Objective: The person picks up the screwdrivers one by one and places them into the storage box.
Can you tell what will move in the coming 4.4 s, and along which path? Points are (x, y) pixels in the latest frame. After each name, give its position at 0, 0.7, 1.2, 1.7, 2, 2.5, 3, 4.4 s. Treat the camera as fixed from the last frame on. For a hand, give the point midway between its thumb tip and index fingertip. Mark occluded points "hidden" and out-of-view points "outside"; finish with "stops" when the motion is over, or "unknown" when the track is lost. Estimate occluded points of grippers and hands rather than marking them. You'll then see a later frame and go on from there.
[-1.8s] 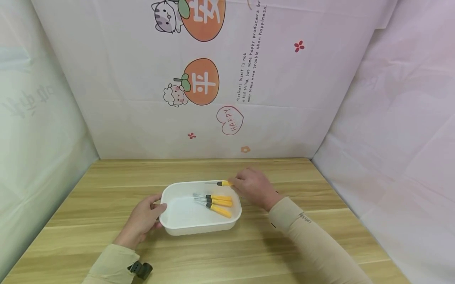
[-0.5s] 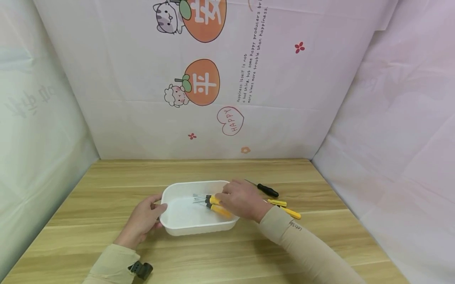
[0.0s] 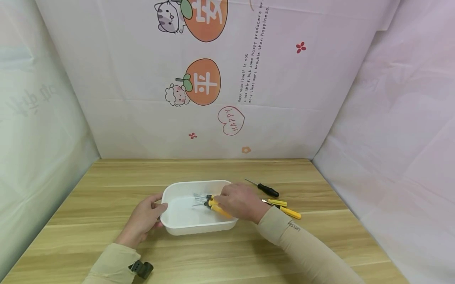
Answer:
yellow screwdriver with black collar: (212, 204) (212, 207) (212, 207) (212, 208) (212, 216) hidden hidden hidden
right hand: (221, 204) (224, 208) (224, 209) (223, 211) (223, 211) (223, 209) (223, 205) (230, 193)

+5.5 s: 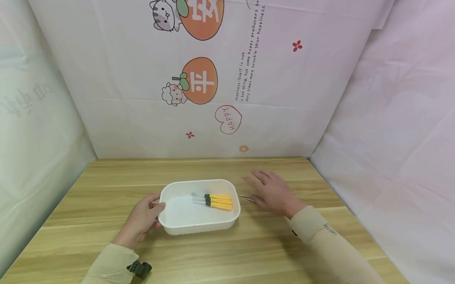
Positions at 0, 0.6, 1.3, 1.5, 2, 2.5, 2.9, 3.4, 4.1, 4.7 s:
right hand: (251, 187) (267, 191) (279, 199) (282, 201) (285, 206) (287, 209) (287, 211) (289, 212) (288, 211) (291, 206)

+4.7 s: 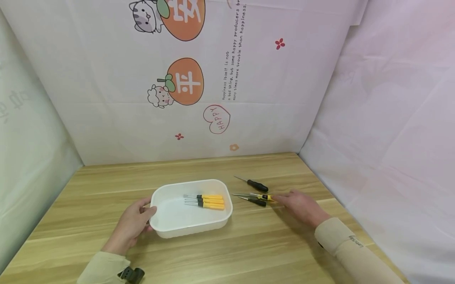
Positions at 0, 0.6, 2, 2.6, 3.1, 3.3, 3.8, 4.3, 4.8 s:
yellow screwdriver with black collar: (269, 198) (263, 191) (239, 182) (227, 182) (216, 187) (212, 190) (207, 198) (208, 204) (208, 207)
right hand: (282, 201) (276, 194) (253, 184) (241, 183) (231, 189) (228, 193) (221, 200) (220, 204) (220, 206)

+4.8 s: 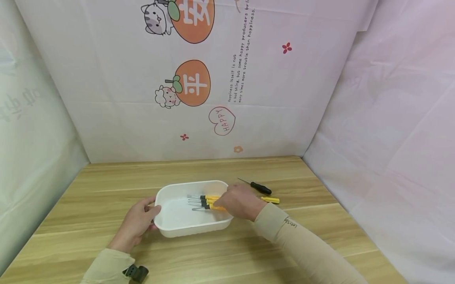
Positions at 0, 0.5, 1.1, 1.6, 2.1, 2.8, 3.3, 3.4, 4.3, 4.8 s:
right hand: (224, 206) (224, 207) (225, 206) (228, 198) (239, 188) (256, 181) (265, 183) (266, 184) (271, 190) (272, 196)

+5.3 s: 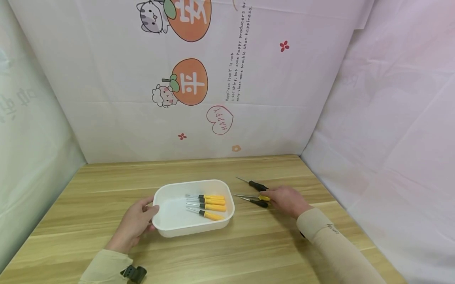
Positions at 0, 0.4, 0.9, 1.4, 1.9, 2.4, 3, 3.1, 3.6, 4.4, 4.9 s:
long-shaft yellow screwdriver: (259, 197) (258, 197) (258, 197) (259, 197) (258, 196) (257, 191) (253, 185) (251, 184) (242, 183) (221, 185) (210, 187)
right hand: (270, 197) (270, 199) (270, 198) (270, 198) (269, 197) (270, 193) (265, 186) (264, 185) (254, 183) (240, 183) (233, 187)

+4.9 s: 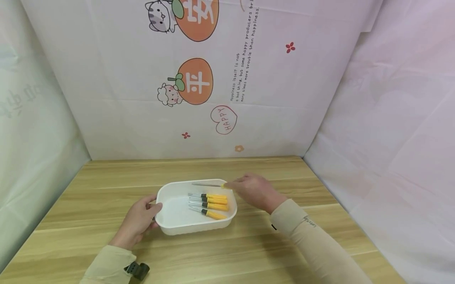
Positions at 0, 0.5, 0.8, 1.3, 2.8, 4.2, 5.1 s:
long-shaft yellow screwdriver: (220, 186) (214, 193) (212, 198) (212, 201) (210, 206) (209, 211) (208, 210)
right hand: (236, 187) (230, 194) (228, 198) (227, 203) (223, 206) (225, 204) (229, 193)

